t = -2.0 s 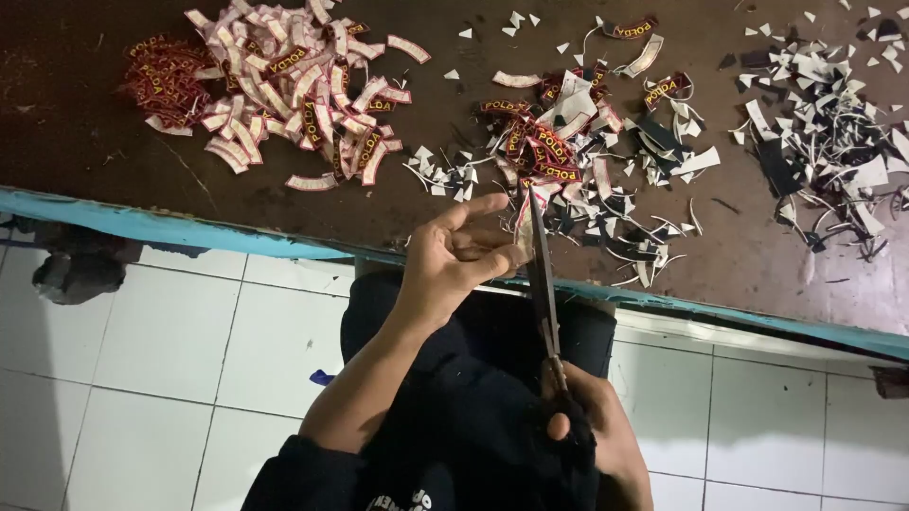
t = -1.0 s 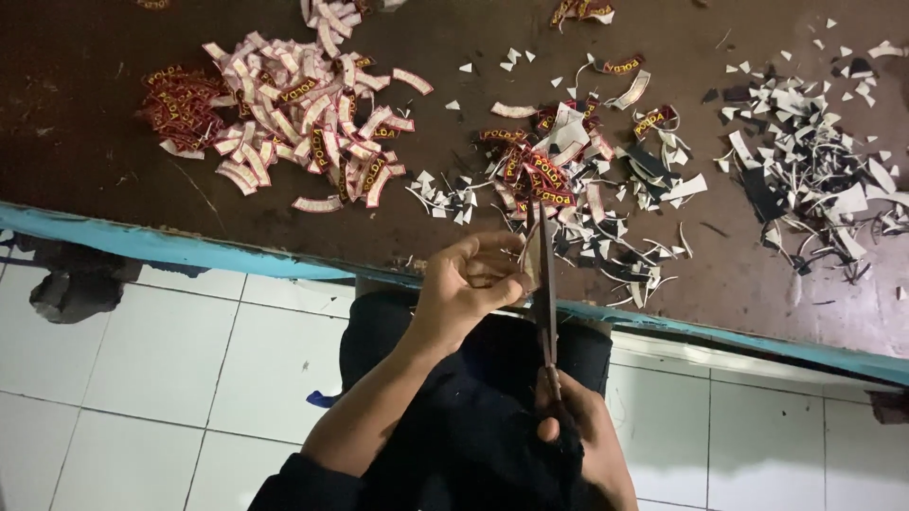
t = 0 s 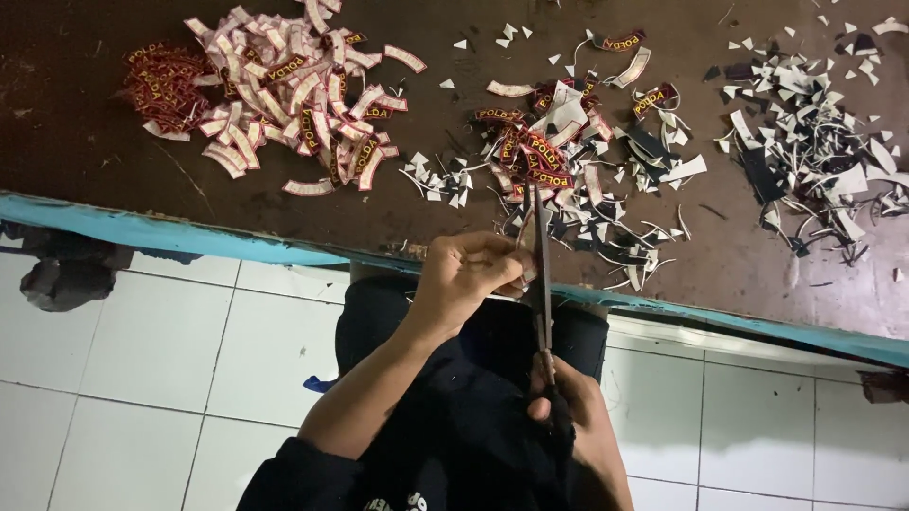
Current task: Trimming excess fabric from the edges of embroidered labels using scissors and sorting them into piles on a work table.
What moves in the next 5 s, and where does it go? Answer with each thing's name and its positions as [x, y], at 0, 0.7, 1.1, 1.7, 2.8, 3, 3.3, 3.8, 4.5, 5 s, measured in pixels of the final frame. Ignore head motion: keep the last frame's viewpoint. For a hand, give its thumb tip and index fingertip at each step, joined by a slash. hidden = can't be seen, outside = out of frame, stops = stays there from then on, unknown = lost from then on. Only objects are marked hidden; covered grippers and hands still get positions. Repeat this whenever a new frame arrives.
large dark scissors: [544, 338] [545, 331] [545, 333] [548, 330] [552, 320] [549, 309] [558, 317] [520, 332] [508, 330] [520, 337]
curved red-edged embroidered label: [525, 247] [532, 246] [530, 258] [538, 268] [542, 268] [539, 262] [497, 243] [455, 209] [470, 241] [483, 250]
left hand: [524, 263]/[530, 257] [530, 264]/[542, 258] [525, 248]/[532, 237] [529, 257]/[535, 258] [538, 260]/[545, 260] [533, 255]/[538, 259] [495, 231]/[509, 230] [447, 229]/[458, 216] [466, 255]/[476, 256] [482, 261]/[489, 264]
right hand: [534, 401]/[546, 399] [534, 398]/[541, 394] [531, 395]/[549, 400] [535, 397]/[549, 396] [536, 388]/[549, 389] [528, 376]/[544, 384] [546, 390]/[547, 387] [513, 408]/[518, 398] [505, 410]/[512, 397] [514, 415]/[526, 401]

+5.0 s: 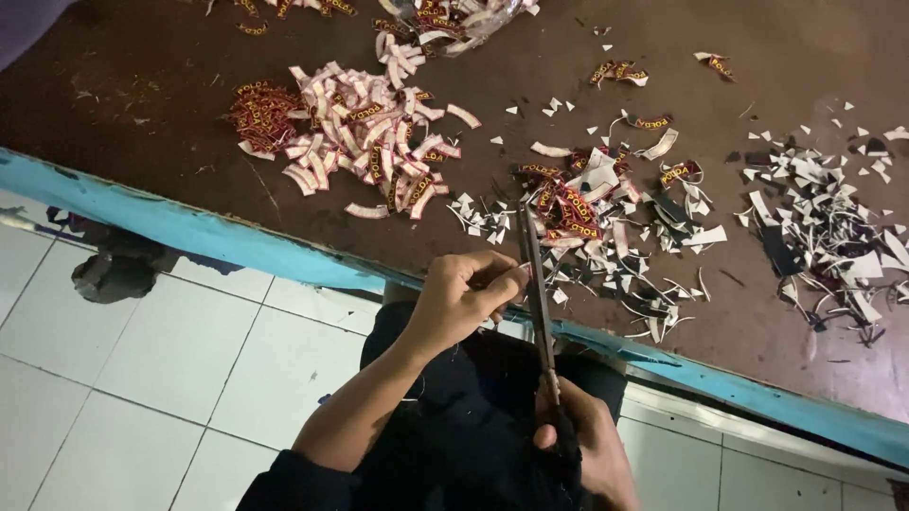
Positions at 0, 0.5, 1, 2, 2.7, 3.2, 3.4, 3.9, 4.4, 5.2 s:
large dark scissors: [547, 358] [552, 363] [552, 371] [550, 368] [575, 354] [576, 399] [568, 396] [591, 347] [579, 324] [668, 252]
curved red-edged embroidered label: [524, 271] [533, 276] [535, 283] [535, 287] [525, 280] [539, 292] [556, 313] [559, 307] [546, 284] [561, 292]
left hand: [522, 280]/[527, 285] [528, 286]/[537, 289] [532, 293]/[538, 296] [534, 295]/[539, 299] [524, 268]/[531, 254] [537, 290]/[535, 270] [544, 323]/[555, 289] [547, 310]/[550, 303] [543, 278]/[545, 268] [559, 296]/[556, 287]
right hand: [538, 424]/[546, 424] [545, 433]/[555, 433] [550, 451]/[551, 439] [545, 448]/[549, 439] [548, 405]/[562, 420] [564, 477]/[557, 451] [552, 475]/[561, 464] [557, 412]/[565, 411] [559, 378]/[547, 375] [551, 315]/[577, 321]

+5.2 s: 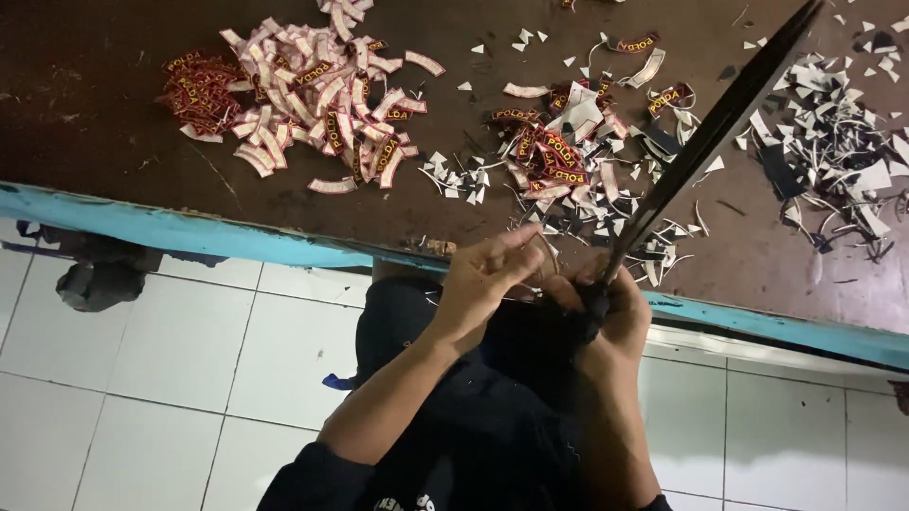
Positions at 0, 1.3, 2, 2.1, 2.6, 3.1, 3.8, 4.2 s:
large dark scissors: [660, 199] [547, 334] [551, 332] [552, 331] [558, 334] stops
curved red-edged embroidered label: [547, 255] [509, 224] [510, 225] [511, 224] [506, 230] [516, 240] [520, 248] [520, 251]
left hand: [546, 260]/[542, 249] [511, 255]/[514, 236] [515, 255]/[522, 245] [517, 253]/[521, 241] [511, 250]/[519, 239] [519, 261]/[514, 275] [523, 266]/[525, 271] [523, 268]/[529, 271]
right hand: [537, 283]/[566, 286] [548, 403]/[552, 400] [549, 405]/[555, 404] [549, 399]/[558, 402] [547, 397]/[564, 404] [558, 414]/[566, 404] [562, 412]/[565, 404] [560, 410]/[576, 406]

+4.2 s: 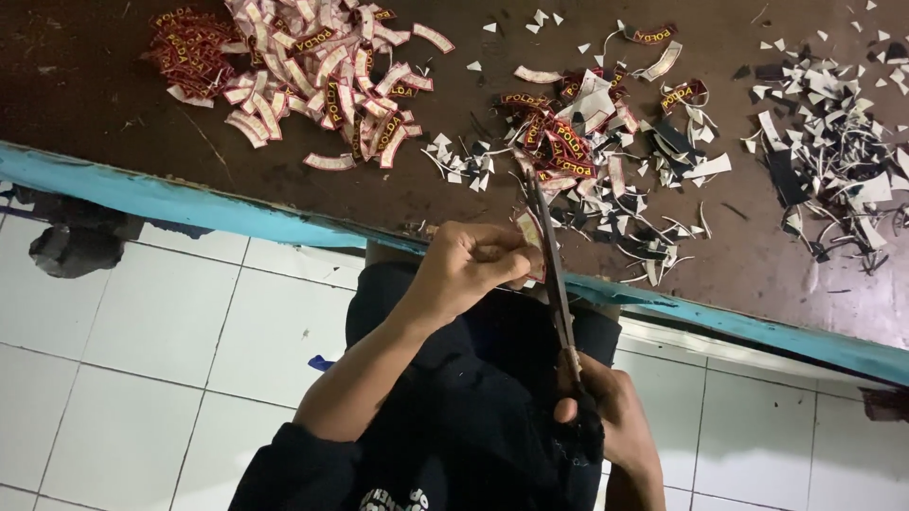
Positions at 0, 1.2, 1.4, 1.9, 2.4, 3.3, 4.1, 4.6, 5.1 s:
large dark scissors: [565, 332] [569, 331] [571, 333] [587, 321] [567, 327] [591, 300] [588, 270] [607, 242] [588, 249]
curved red-edged embroidered label: [531, 243] [536, 272] [531, 274] [483, 199] [383, 117] hidden hidden hidden hidden
embroidered label with wide white backing: [592, 98] [592, 98] [592, 98] [592, 98] [592, 98] [592, 98] [621, 32] [609, 48] [601, 58]
left hand: [533, 261]/[539, 264] [536, 259]/[541, 256] [530, 264]/[535, 253] [476, 192]/[481, 183] [384, 128]/[362, 79] [539, 98]/[553, 74] [620, 19]/[615, 32] [614, 58]/[617, 21] [591, 80]/[593, 57]
right hand: [561, 408]/[575, 403] [564, 405]/[571, 401] [564, 402]/[578, 404] [573, 377]/[576, 385] [552, 369]/[555, 385] [571, 341]/[567, 353] [572, 312]/[564, 318] [607, 300]/[571, 304] [579, 301]/[565, 315]

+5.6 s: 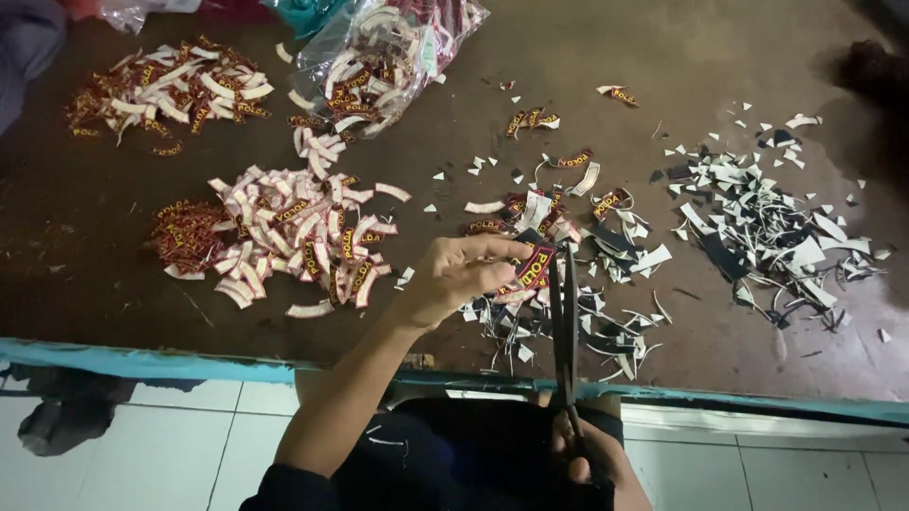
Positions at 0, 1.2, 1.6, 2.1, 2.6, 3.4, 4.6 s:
large dark scissors: [567, 386] [548, 407] [559, 405] [554, 409] [537, 403] [536, 391] [553, 380]
embroidered label with wide white backing: [528, 267] [468, 268] [478, 262] [456, 253] [483, 279] [487, 287] [462, 277]
left hand: [509, 275]/[529, 256] [464, 275]/[458, 265] [468, 276]/[468, 259] [461, 268]/[455, 244] [493, 301]/[486, 282] [494, 318]/[482, 284] [489, 295]/[489, 302]
right hand: [576, 451]/[553, 452] [548, 474]/[539, 473] [559, 473]/[549, 474] [562, 478]/[543, 474] [548, 477]/[536, 471] [539, 459]/[550, 461] [540, 435]/[556, 456]

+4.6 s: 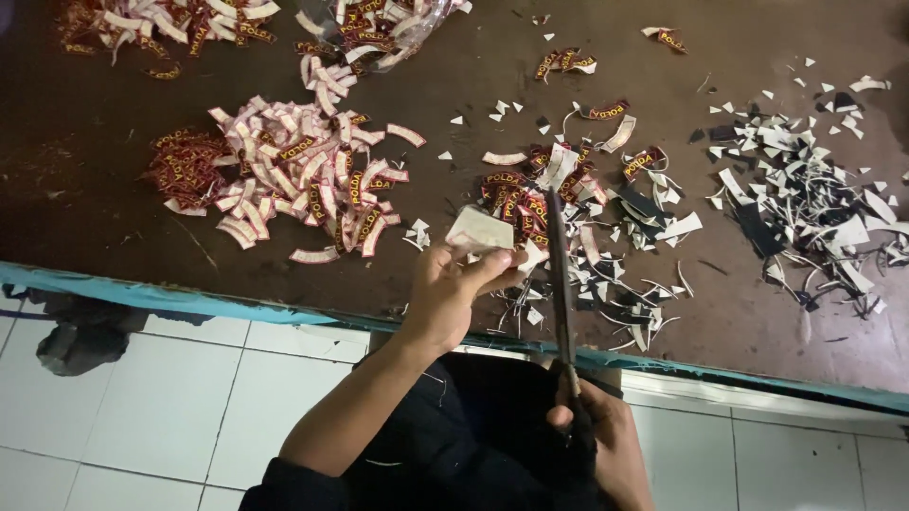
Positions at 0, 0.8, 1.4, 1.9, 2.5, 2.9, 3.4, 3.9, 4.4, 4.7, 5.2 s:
large dark scissors: [565, 348] [539, 365] [539, 355] [540, 352] [546, 350] [549, 349] [549, 351] [552, 354] [553, 355] [554, 354] [554, 366]
embroidered label with wide white backing: [480, 234] [524, 230] [528, 231] [529, 232] [548, 245] [546, 251] [547, 261] [551, 268] [554, 270] [558, 274] [555, 285]
left hand: [508, 255]/[507, 263] [502, 263]/[494, 234] [500, 268]/[489, 235] [503, 269]/[492, 237] [525, 279]/[513, 258] [523, 285]/[523, 261] [526, 280]/[533, 272] [530, 284]/[538, 276] [531, 286]/[537, 285] [540, 282]/[554, 284] [532, 281]/[538, 281]
right hand: [548, 403]/[560, 423] [547, 439]/[545, 434] [539, 423]/[548, 426] [533, 417]/[550, 422] [542, 417]/[546, 414] [535, 410]/[549, 422] [554, 427]/[557, 421] [559, 429]/[555, 423] [550, 423]/[559, 424] [544, 419]/[551, 420] [564, 443]/[561, 433]

